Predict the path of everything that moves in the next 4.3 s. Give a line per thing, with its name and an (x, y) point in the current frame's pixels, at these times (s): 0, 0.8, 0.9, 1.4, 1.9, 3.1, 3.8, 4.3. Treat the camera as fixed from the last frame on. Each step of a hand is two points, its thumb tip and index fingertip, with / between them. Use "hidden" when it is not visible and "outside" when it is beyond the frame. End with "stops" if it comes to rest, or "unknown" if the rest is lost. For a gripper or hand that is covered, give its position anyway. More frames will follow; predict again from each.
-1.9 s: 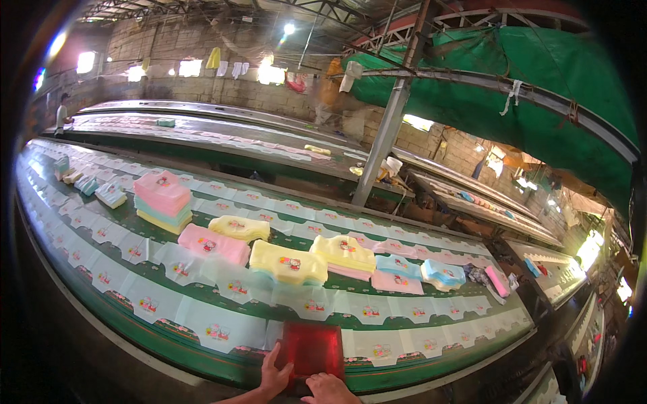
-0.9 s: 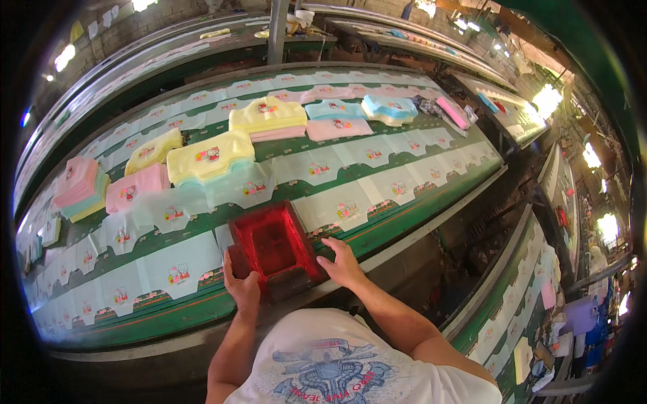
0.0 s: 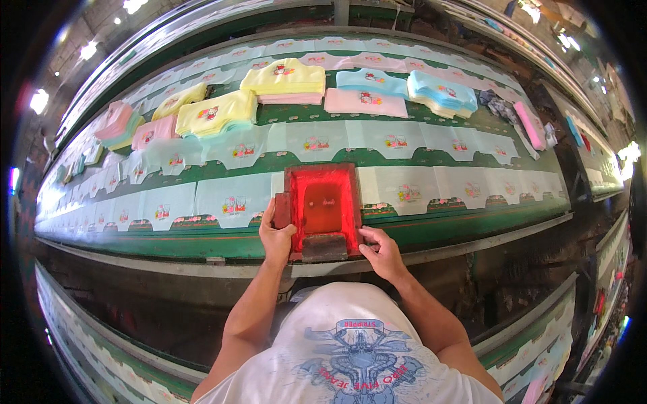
red screen-printing frame: (322, 210) (327, 207) (327, 207) (329, 211) (328, 207) (372, 201) (413, 202) (403, 202)
small dark squeegee: (325, 246) (322, 243) (322, 242) (327, 193) (324, 228) (379, 239) (422, 234) (413, 234)
left hand: (294, 228)/(275, 198) (298, 228)/(281, 199) (299, 228)/(280, 199) (297, 222)/(280, 200) (298, 222)/(283, 201) (346, 222)/(327, 192) (382, 223)/(360, 195) (381, 224)/(360, 196)
right hand: (360, 247)/(360, 230) (340, 250)/(326, 239) (340, 248)/(327, 238) (340, 195)/(326, 187) (338, 236)/(323, 222) (404, 235)/(405, 220) (447, 235)/(445, 222) (420, 243)/(409, 233)

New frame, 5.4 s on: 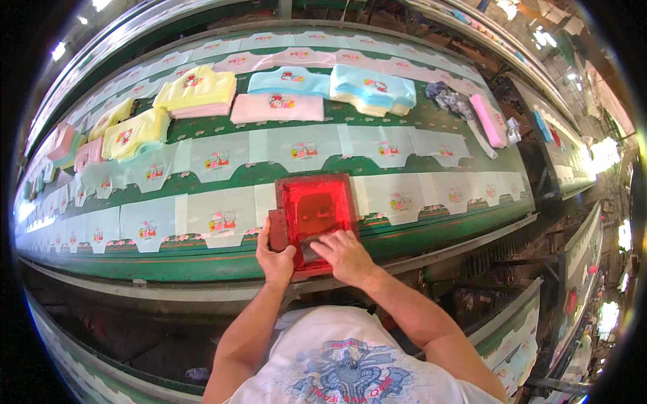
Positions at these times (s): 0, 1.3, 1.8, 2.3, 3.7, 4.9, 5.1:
red screen-printing frame: (316, 220) (311, 211) (309, 209) (309, 210) (308, 185) (374, 204) (397, 211)
small dark squeegee: (317, 248) hidden hidden hidden (311, 229) (381, 244) (403, 247)
left hand: (290, 248)/(268, 218) (284, 236)/(268, 203) (283, 234)/(265, 202) (284, 230)/(267, 202) (266, 215)/(243, 176) (346, 229)/(325, 195) (372, 231)/(355, 200)
right hand: (328, 256)/(315, 242) (318, 267)/(315, 257) (319, 267)/(315, 258) (313, 263)/(312, 252) (349, 212)/(349, 194) (408, 231)/(404, 216) (427, 236)/(422, 223)

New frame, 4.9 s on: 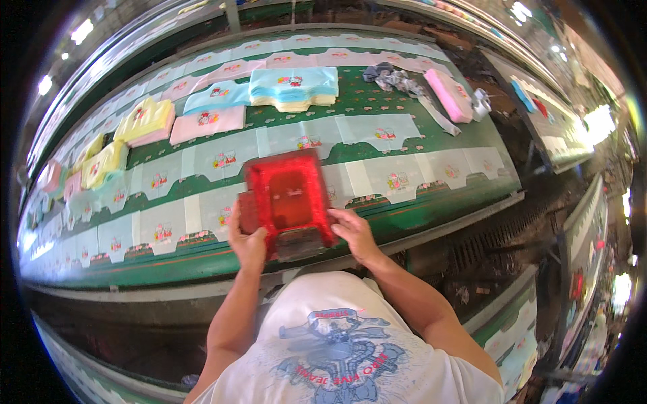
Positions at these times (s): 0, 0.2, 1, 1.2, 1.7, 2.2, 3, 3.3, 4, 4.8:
red screen-printing frame: (289, 202) (322, 207) (324, 205) (325, 205) (327, 207) (322, 203) (318, 196) (319, 200) (389, 192) (395, 191)
small dark squeegee: (299, 243) (331, 245) (330, 236) (335, 235) (323, 200) hidden hidden hidden (397, 224) (406, 218)
left hand: (263, 230)/(238, 199) (295, 230)/(274, 201) (301, 231)/(278, 205) (303, 230)/(280, 205) (298, 223)/(279, 205) (292, 222)/(276, 204) (291, 220)/(274, 200) (297, 226)/(277, 200) (370, 213)/(348, 189) (378, 214)/(355, 189)
right hand: (332, 227)/(328, 211) (363, 231)/(358, 217) (347, 241)/(333, 231) (351, 236)/(337, 229) (336, 206)/(321, 197) (333, 252)/(328, 243) (330, 254)/(327, 241) (339, 248)/(339, 230) (421, 220)/(419, 206) (420, 223)/(407, 215)

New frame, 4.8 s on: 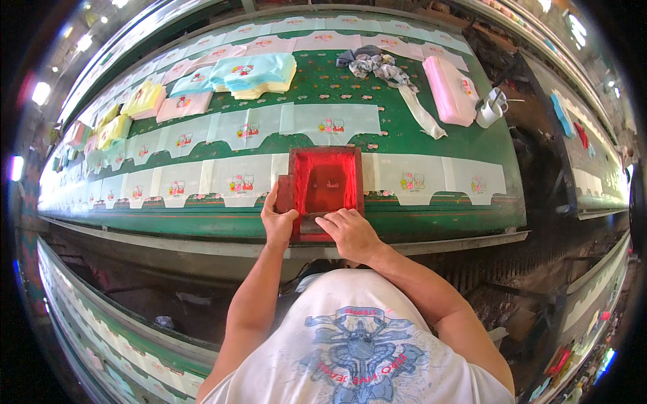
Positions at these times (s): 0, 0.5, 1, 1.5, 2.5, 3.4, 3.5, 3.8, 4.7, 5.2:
red screen-printing frame: (326, 192) (327, 195) (326, 194) (359, 189) (407, 190) (411, 198) (411, 199) (409, 193) (463, 190) (474, 195)
small dark squeegee: (318, 224) (326, 170) (321, 228) (361, 230) (410, 224) (412, 176) (412, 175) (410, 209) (466, 224) (481, 224)
left hand: (295, 212)/(279, 182) (296, 207)/(280, 183) (300, 208)/(282, 183) (330, 207)/(312, 177) (381, 210)/(364, 179) (385, 214)/(369, 184) (385, 213)/(369, 184) (383, 204)/(367, 181) (445, 205)/(436, 175) (455, 209)/(445, 181)
right hand: (335, 235)/(321, 222) (342, 174)/(327, 163) (333, 237)/(319, 223) (388, 228)/(397, 210) (420, 232)/(410, 219) (424, 183)/(412, 172) (423, 182)/(411, 171) (421, 214)/(410, 202) (480, 217)/(483, 204) (487, 237)/(484, 223)

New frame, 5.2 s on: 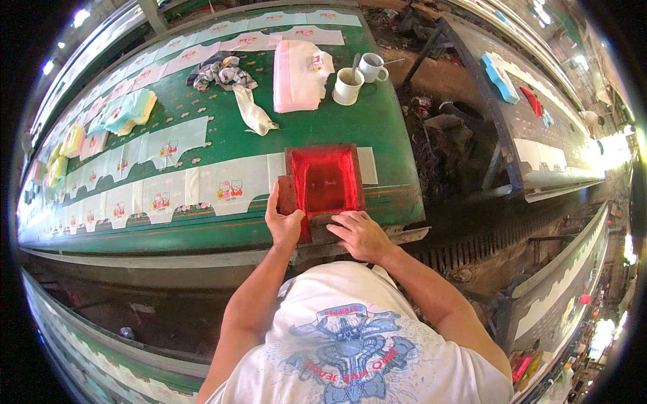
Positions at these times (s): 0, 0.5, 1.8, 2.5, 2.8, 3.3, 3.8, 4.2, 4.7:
red screen-printing frame: (325, 190) (325, 190) (308, 174) (127, 236) (121, 273) (107, 287) (109, 329) (102, 350) (140, 391)
small dark squeegee: (328, 227) (332, 220) (319, 216) (154, 257) (145, 288) (129, 295) (120, 318) (109, 337) (129, 364)
left hand: (297, 211)/(277, 181) (300, 212)/(279, 182) (284, 196)/(256, 173) (135, 270)/(114, 273) (132, 299)/(118, 304) (124, 311)/(112, 326) (127, 360)/(135, 371) (139, 372)/(148, 388) (151, 394)/outside
right hand: (341, 243)/(330, 226) (347, 220)/(333, 211) (348, 200)/(350, 177) (163, 211)/(164, 203) (144, 266)/(144, 254) (123, 273)/(119, 262) (102, 299)/(105, 300) (93, 324)/(99, 329) (115, 356)/(128, 363)

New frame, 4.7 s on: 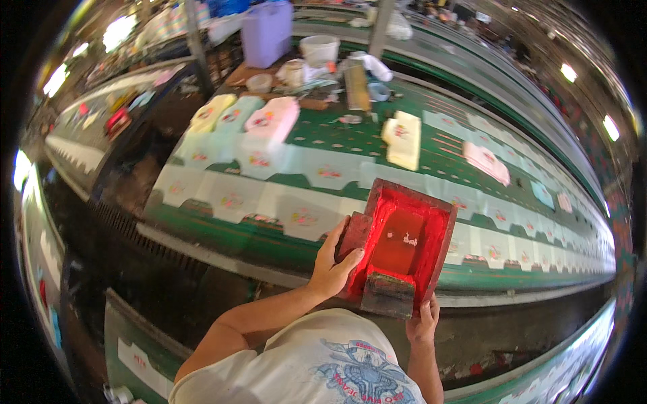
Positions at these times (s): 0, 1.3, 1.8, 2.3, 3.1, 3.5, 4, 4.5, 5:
red screen-printing frame: (400, 246) (131, 189) (129, 135) (177, 185) (181, 195) (181, 195) (181, 195) (180, 193) (193, 192)
small dark squeegee: (388, 295) (151, 217) (136, 163) (169, 211) (161, 213) (165, 209) (182, 177) (166, 214) (182, 221)
left hand: (357, 252)/(345, 218) (120, 218)/(101, 215) (113, 159)/(97, 150) (164, 195)/(160, 174) (165, 200)/(164, 181) (167, 202)/(166, 182) (164, 195)/(165, 182) (165, 199)/(163, 180) (176, 202)/(171, 178)
right hand: (422, 301)/(417, 281) (337, 167)/(339, 151) (290, 152)/(289, 137) (183, 218)/(199, 206) (163, 229)/(161, 211) (168, 220)/(167, 207) (187, 184)/(183, 174) (168, 225)/(164, 210) (197, 232)/(207, 221)

